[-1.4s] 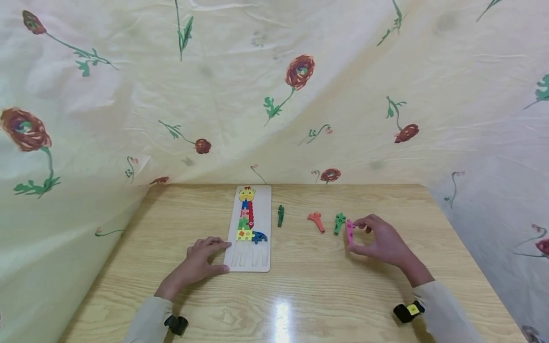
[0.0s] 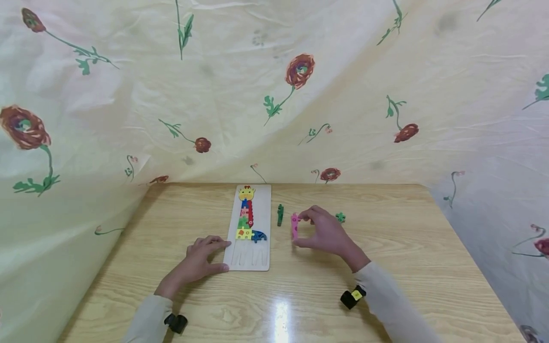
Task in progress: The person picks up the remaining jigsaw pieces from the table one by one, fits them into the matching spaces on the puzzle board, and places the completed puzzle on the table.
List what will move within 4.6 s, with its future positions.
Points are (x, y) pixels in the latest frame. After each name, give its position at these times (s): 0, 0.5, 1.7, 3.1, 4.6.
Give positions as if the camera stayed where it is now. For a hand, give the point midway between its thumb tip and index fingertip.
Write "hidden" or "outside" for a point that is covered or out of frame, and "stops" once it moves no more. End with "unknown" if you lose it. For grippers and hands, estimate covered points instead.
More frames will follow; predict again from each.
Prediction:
pink leg puzzle piece: (295, 226) (275, 230) (243, 242) (236, 248) (236, 251)
right hand: (304, 231) (286, 236) (252, 248) (245, 252) (263, 238)

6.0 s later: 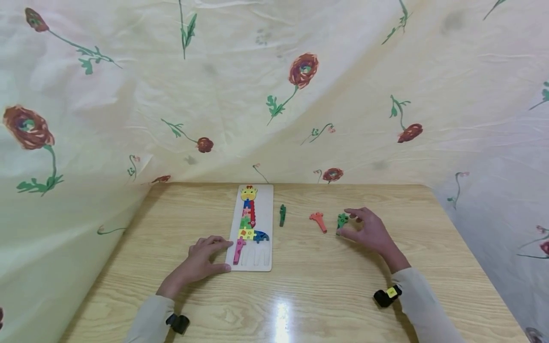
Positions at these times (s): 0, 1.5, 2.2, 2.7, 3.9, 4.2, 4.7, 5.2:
light green leg puzzle piece: (341, 222) (342, 222) (339, 222) (324, 219) (279, 226) (272, 229) (261, 233) (253, 237)
right hand: (350, 222) (352, 225) (347, 226) (332, 224) (287, 232) (280, 234) (270, 237) (261, 241)

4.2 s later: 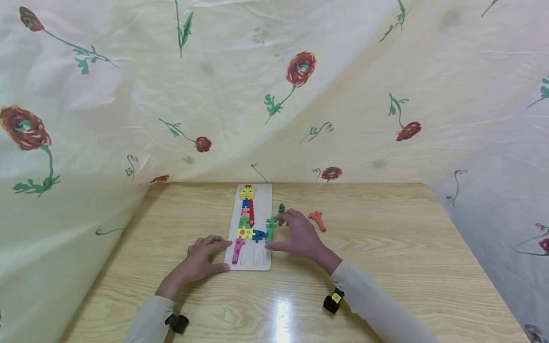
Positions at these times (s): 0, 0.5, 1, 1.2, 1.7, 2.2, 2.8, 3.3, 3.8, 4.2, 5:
light green leg puzzle piece: (270, 229) (260, 232) (251, 237) (249, 240) (246, 245) (246, 247) stops
right hand: (279, 234) (268, 237) (260, 241) (257, 243) (254, 247) (253, 249) (254, 250) (254, 251) (253, 252) (256, 247) (301, 224)

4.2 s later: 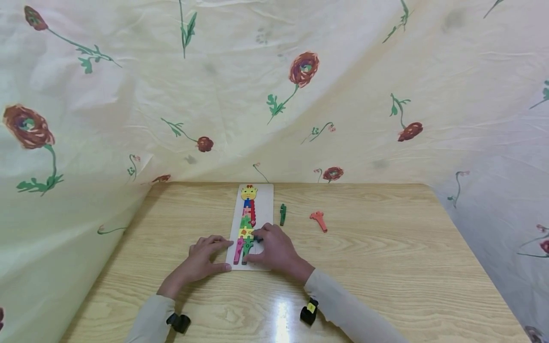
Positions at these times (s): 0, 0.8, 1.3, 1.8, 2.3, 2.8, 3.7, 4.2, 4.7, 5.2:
orange leg puzzle piece: (320, 220) (320, 220) (320, 220) (320, 220) (320, 220) (319, 220) (321, 220) (321, 220) (319, 220) (308, 217)
right hand: (257, 247) (303, 224) (328, 214) (331, 217) (330, 220) (330, 222) (331, 223) (331, 223) (329, 224) (318, 221)

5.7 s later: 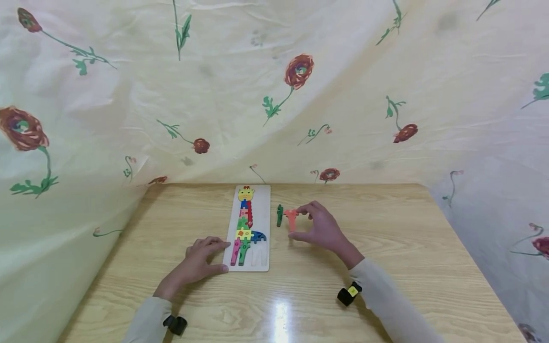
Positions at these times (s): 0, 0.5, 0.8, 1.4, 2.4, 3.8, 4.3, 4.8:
orange leg puzzle piece: (292, 219) (276, 225) (269, 228) (259, 239) (256, 248) stops
right hand: (302, 225) (285, 230) (278, 233) (268, 243) (266, 252) (265, 253) (273, 243) (284, 227)

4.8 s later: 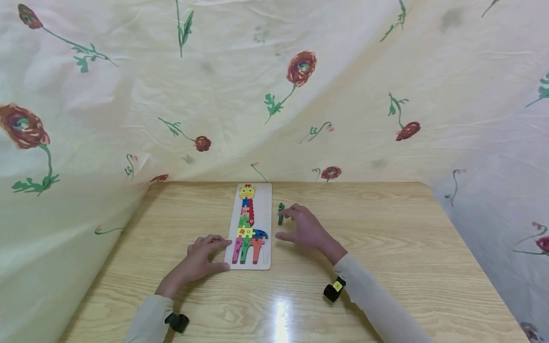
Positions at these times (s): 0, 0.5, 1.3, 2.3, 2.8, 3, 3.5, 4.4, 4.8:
dark green leg puzzle piece: (280, 213) (280, 213) (281, 211) (282, 212) (283, 213) (283, 214) (281, 222) (273, 237) (269, 242)
right hand: (286, 225) (287, 213) (288, 213) (290, 215) (291, 216) (291, 218) (289, 226) (280, 242) (277, 245)

